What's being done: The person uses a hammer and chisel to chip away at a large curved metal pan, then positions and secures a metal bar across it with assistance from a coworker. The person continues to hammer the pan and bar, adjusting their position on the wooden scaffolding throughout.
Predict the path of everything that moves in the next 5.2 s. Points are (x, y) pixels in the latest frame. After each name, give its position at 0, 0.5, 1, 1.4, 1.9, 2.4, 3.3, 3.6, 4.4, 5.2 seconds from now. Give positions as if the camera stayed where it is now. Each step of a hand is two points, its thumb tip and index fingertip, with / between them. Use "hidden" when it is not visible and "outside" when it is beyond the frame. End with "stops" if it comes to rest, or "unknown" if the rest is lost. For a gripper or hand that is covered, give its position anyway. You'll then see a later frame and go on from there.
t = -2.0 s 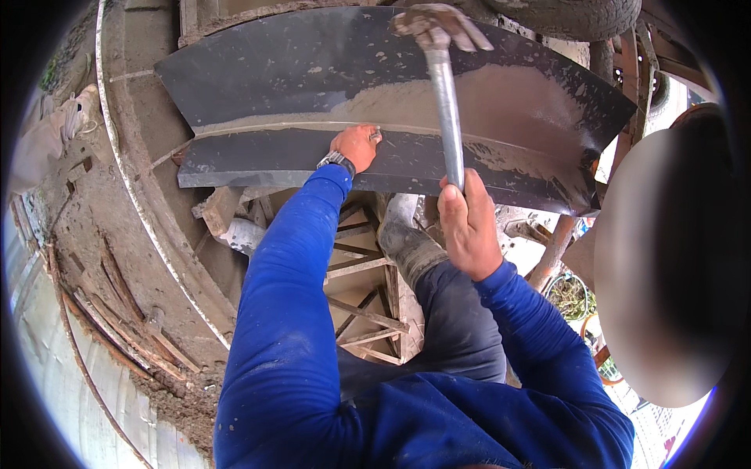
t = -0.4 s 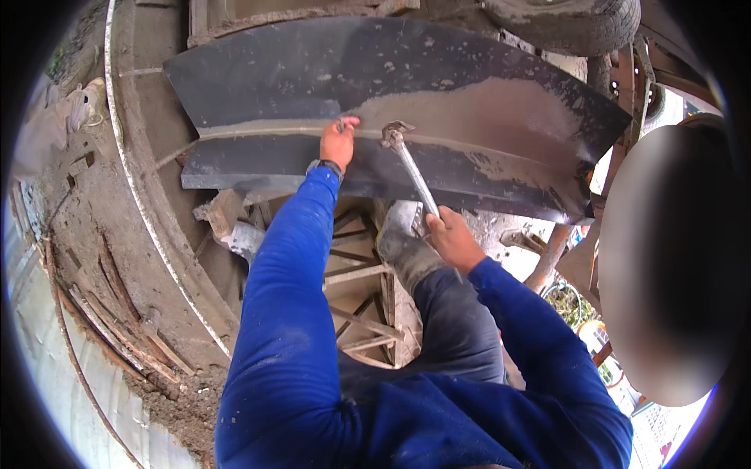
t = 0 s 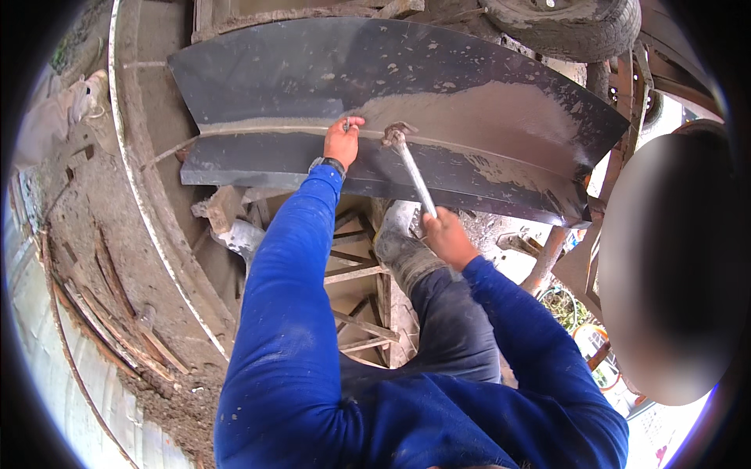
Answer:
claw hammer with metal handle: (414, 174) (420, 166) (450, 104) (428, 127) (418, 145) (435, 154) (442, 223) (445, 238) (416, 277) (419, 258)
left hand: (355, 131)/(362, 128) (352, 128)/(358, 125) (348, 127)/(356, 123) (352, 128)/(358, 123) (353, 126)/(359, 121) (353, 125)/(358, 120) (328, 176)/(331, 184) (326, 171)/(330, 184) (285, 189)/(285, 204) (369, 195)/(375, 189)
right hand: (429, 214)/(434, 222) (434, 209)/(438, 218) (449, 180)/(450, 192) (437, 190)/(443, 203) (426, 196)/(433, 206) (442, 198)/(447, 216) (455, 258)/(462, 273) (456, 275)/(465, 286) (414, 306)/(417, 317) (409, 303)/(409, 303)

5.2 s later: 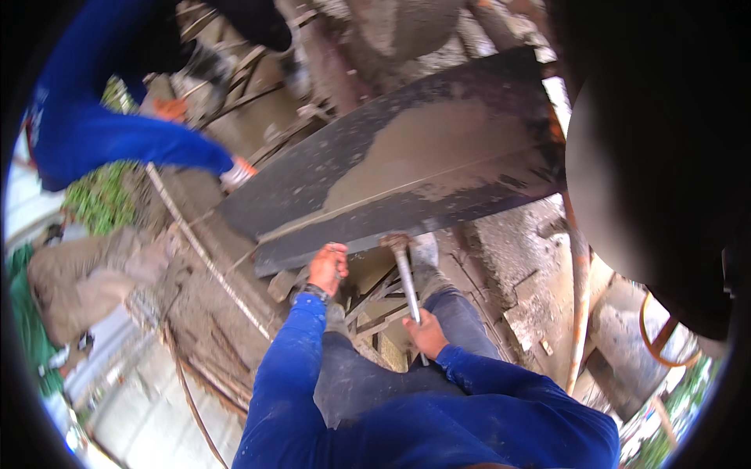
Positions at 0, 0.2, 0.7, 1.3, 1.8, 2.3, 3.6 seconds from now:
claw hammer with metal handle: (407, 284) (418, 278) (389, 272) (349, 280) (308, 301) (299, 314) (441, 35)
small bunch of nails: hidden (367, 297) (388, 317) (365, 319) (337, 340) (311, 335) (313, 161)
left hand: (340, 254)/(344, 249) (369, 304)/(376, 292) (388, 326)/(389, 301) (360, 320)/(367, 318) (340, 346)/(341, 340) (311, 337)/(315, 333) (317, 157)/(321, 158)
right hand: (405, 321)/(409, 321) (406, 319)/(412, 322) (387, 316)/(389, 315) (362, 325)/(362, 323) (332, 341)/(335, 341) (320, 351)/(329, 344) (418, 75)/(428, 80)

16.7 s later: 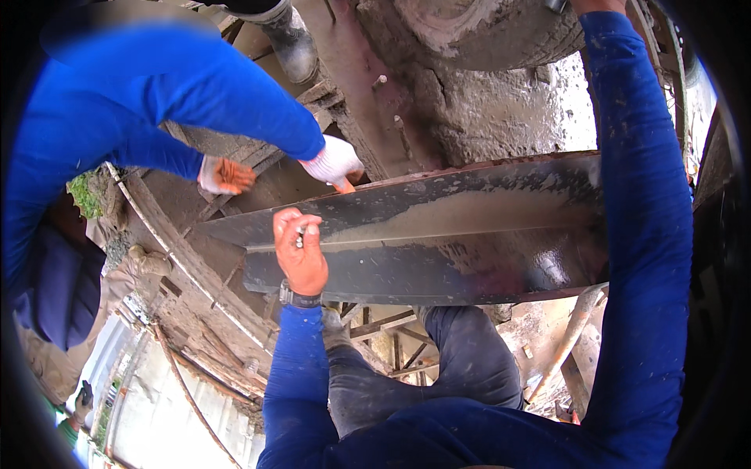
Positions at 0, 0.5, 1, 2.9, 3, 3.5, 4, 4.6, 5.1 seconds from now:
claw hammer with metal handle: hidden hidden hidden (413, 283) (411, 291) (409, 282) (421, 297) (411, 260) (409, 282)
small bunch of nails: (299, 238) (355, 218) (356, 210) hidden hidden hidden hidden hidden hidden
left hand: (314, 221)/(317, 220) (368, 207)/(368, 207) (368, 202)/(368, 203) (381, 206)/(388, 204) (381, 206)/(387, 205) (383, 203)/(387, 200) stops

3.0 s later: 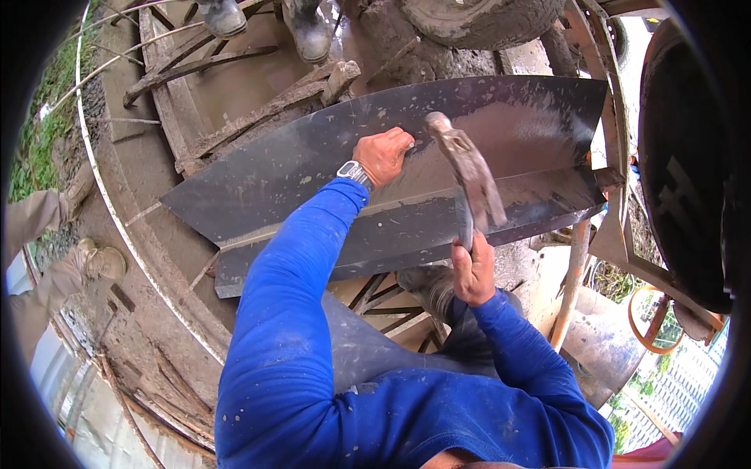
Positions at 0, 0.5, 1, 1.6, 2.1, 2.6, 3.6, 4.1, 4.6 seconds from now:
claw hammer with metal handle: (465, 202) (460, 195) (481, 197) (446, 188) (462, 190) (467, 197) (482, 176) (460, 162) (477, 137)
left hand: (403, 148)/(410, 143) (405, 144)/(409, 140) (403, 142)/(409, 137) (405, 142)/(409, 136) (401, 146)/(407, 139) (403, 144)/(407, 135) (388, 120)/(396, 117) (379, 116)/(386, 111) (378, 119)/(387, 115)
right hand: (456, 245)/(456, 242) (451, 239)/(456, 239) (455, 245)/(457, 247) (451, 231)/(460, 234) (455, 235)/(461, 235) (457, 236)/(460, 233) (499, 188)/(506, 178) (491, 178)/(507, 173) (496, 169)/(502, 164)

